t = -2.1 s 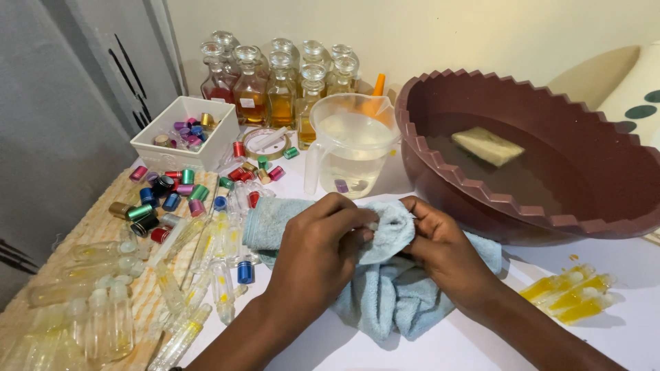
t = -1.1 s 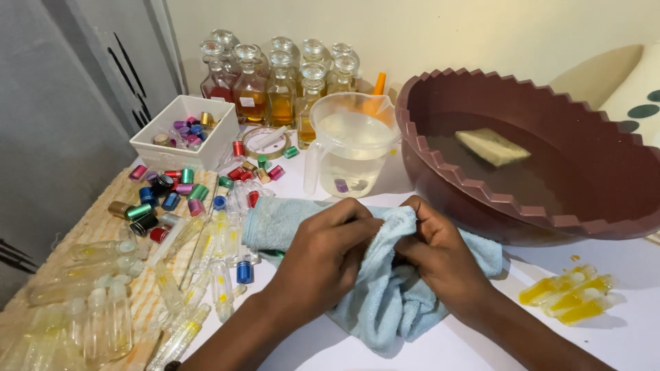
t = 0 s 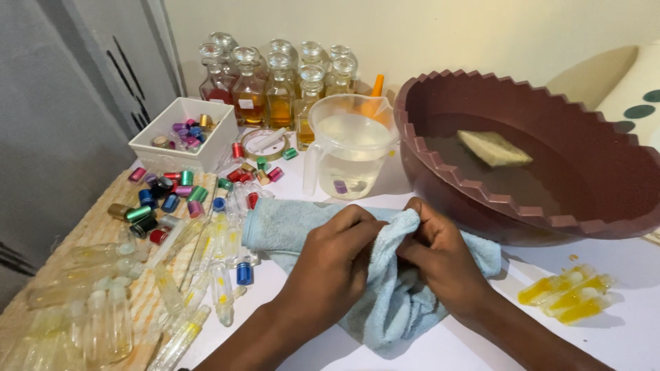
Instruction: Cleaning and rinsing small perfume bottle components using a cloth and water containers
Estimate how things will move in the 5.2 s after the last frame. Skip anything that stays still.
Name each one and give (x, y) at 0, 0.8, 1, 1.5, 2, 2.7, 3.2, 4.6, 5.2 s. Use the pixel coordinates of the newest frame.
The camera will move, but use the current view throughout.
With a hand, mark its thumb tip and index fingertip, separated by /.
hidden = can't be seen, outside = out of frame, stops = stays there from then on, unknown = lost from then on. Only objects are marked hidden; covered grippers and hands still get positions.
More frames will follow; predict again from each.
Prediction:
left hand: (367, 244)/(396, 232) (360, 235)/(385, 224) (369, 234)/(389, 223) (376, 225)/(386, 219) (370, 236)/(388, 225) (375, 230)/(388, 224) (367, 239)/(391, 235) (375, 232)/(387, 224) (363, 237)/(389, 227)
right hand: (386, 237)/(412, 237) (380, 245)/(398, 234) (379, 242)/(404, 236) (393, 250)/(384, 214) (379, 243)/(407, 234) (380, 244)/(393, 230) (381, 237)/(409, 234) (381, 244)/(387, 232) (382, 244)/(400, 236)

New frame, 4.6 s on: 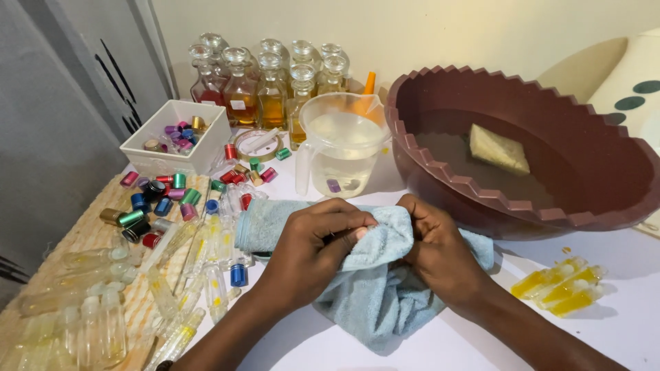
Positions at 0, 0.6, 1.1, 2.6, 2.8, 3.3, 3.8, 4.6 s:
left hand: (367, 230)/(379, 222) (356, 235)/(381, 224) (368, 229)/(379, 221) (366, 229)/(362, 229) (371, 230)/(368, 231) (364, 216)/(362, 235) (371, 233)/(381, 233) (377, 227)/(382, 234)
right hand: (373, 242)/(380, 230) (375, 242)/(392, 233) (373, 243)/(383, 230) (370, 246)/(364, 229) (373, 237)/(371, 233) (370, 242)/(362, 226) (379, 245)/(396, 242) (378, 236)/(386, 232)

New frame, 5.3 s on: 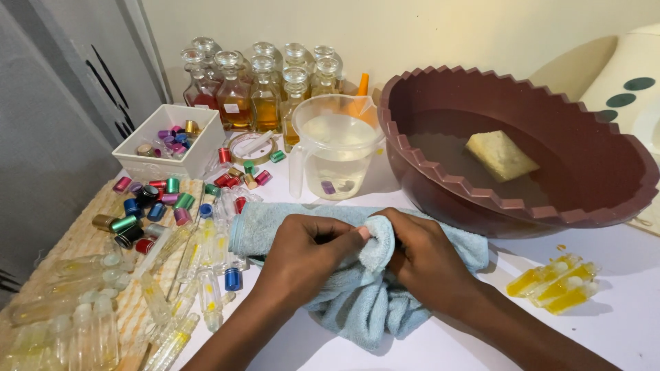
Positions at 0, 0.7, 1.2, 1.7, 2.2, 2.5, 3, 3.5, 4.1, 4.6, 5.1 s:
light blue cloth: (364, 274) (372, 270) (367, 272) (361, 297) stops
small clear roller-ball plug: hidden (356, 215) (360, 206) (367, 227) (382, 244) (385, 247) (421, 293) (400, 275) (391, 251) (400, 213) (378, 214)
small glass vial of yellow perfume: (527, 280) (527, 280) (529, 281) (530, 282) (531, 282) (532, 282) (452, 285) (408, 252) (393, 225) (375, 229) (373, 231)
left hand: (369, 231)/(355, 259) (361, 219)/(351, 218) (360, 213)/(358, 205) (378, 233)/(364, 240) (392, 251)/(379, 253) (393, 256)/(379, 260) (438, 304)/(416, 298) (412, 289)/(407, 286) (399, 262)/(406, 249) (381, 249)/(384, 260) (384, 243)/(341, 234)
right hand: (376, 244)/(376, 243) (394, 233)/(370, 183) (414, 227)/(371, 197) (502, 271)/(494, 243) (535, 298)/(538, 262) (552, 292)/(557, 291) (459, 304)/(456, 290) (407, 266)/(399, 251) (394, 270)/(390, 249) (410, 220)/(401, 206) (395, 219)/(377, 198)

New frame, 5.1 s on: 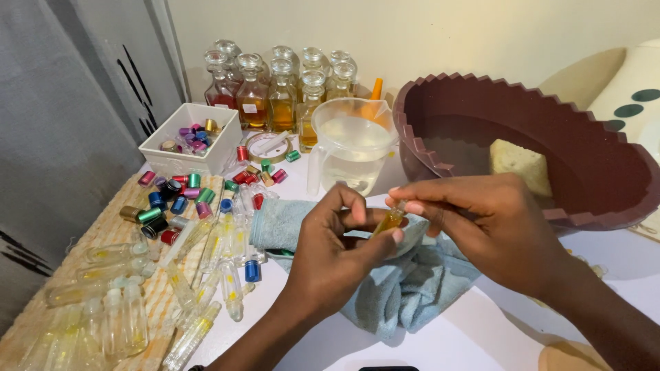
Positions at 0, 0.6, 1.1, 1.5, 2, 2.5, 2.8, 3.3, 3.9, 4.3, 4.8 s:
small clear roller-ball plug: (397, 205) (375, 203) (375, 216) (377, 219) (369, 197) (371, 194) (379, 193) (383, 198) (391, 197) (446, 238) (644, 351)
small glass vial of yellow perfume: (389, 224) (371, 221) (371, 228) (373, 229) (371, 221) (372, 219) (377, 217) (379, 215) (387, 217) (434, 246) (596, 348)
left hand: (400, 233)/(360, 224) (378, 224)/(382, 194) (379, 237)/(394, 236) (380, 238)/(392, 228) (378, 220)/(384, 200) (381, 219)/(371, 194) (383, 222)/(376, 201) (388, 224)/(386, 205) (388, 223)/(381, 205) (413, 244)/(392, 239) (412, 256)/(392, 268)
right hand: (413, 211)/(396, 191) (379, 209)/(375, 196) (377, 212)/(373, 215) (380, 218)/(373, 218) (376, 234)/(375, 185) (367, 258)/(379, 197) (375, 249)/(381, 177) (374, 248)/(386, 188) (372, 254)/(374, 198) (405, 252)/(408, 234) (544, 327)/(557, 318)

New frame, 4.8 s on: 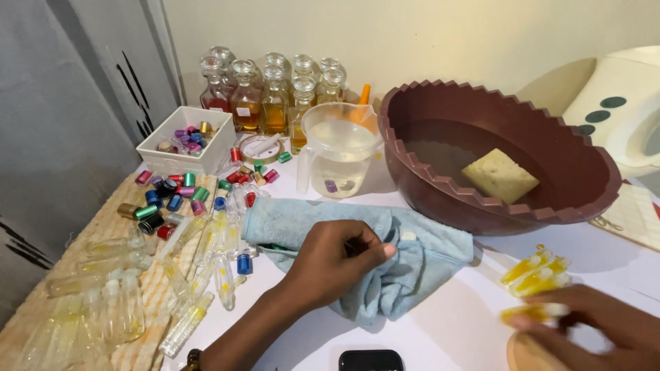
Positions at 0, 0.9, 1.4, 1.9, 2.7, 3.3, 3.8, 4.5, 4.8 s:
small clear roller-ball plug: (557, 309) (577, 286) stops
small glass vial of yellow perfume: (529, 313) (560, 296) (555, 301) stops
left hand: (393, 249)/(376, 260) (391, 254)/(376, 266) (390, 254)/(374, 265) (374, 253)/(386, 248) (383, 263)/(385, 262) (384, 262)/(385, 262) (384, 258)/(386, 259) (367, 108)/(365, 118) (359, 146)/(344, 132)
right hand: (512, 313)/(524, 305) (548, 302)/(560, 291) (644, 257)/(608, 262) (603, 175)/(601, 161) (474, 178)/(470, 170) (464, 205)/(466, 214) (452, 192)/(423, 189) (462, 175)/(461, 178) (452, 180)/(452, 177)

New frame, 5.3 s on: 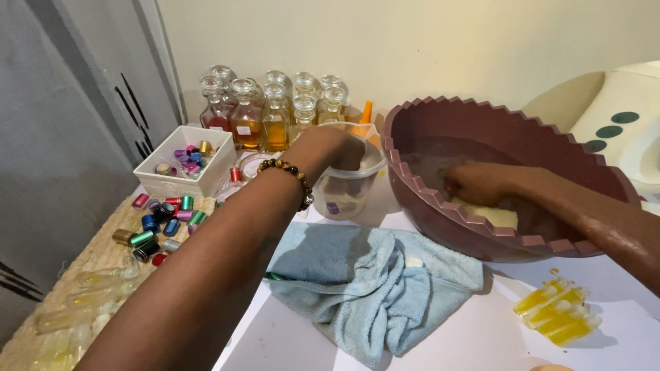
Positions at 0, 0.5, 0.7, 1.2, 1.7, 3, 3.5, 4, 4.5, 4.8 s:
left hand: (360, 177)/(350, 158) (381, 181)/(359, 161) (370, 178)/(352, 157) (371, 196)/(361, 168) (365, 190)/(362, 169) (354, 186)/(353, 173) (363, 188)/(356, 173) (347, 205)/(351, 183) (352, 204)/(347, 185) (351, 199)/(345, 189)

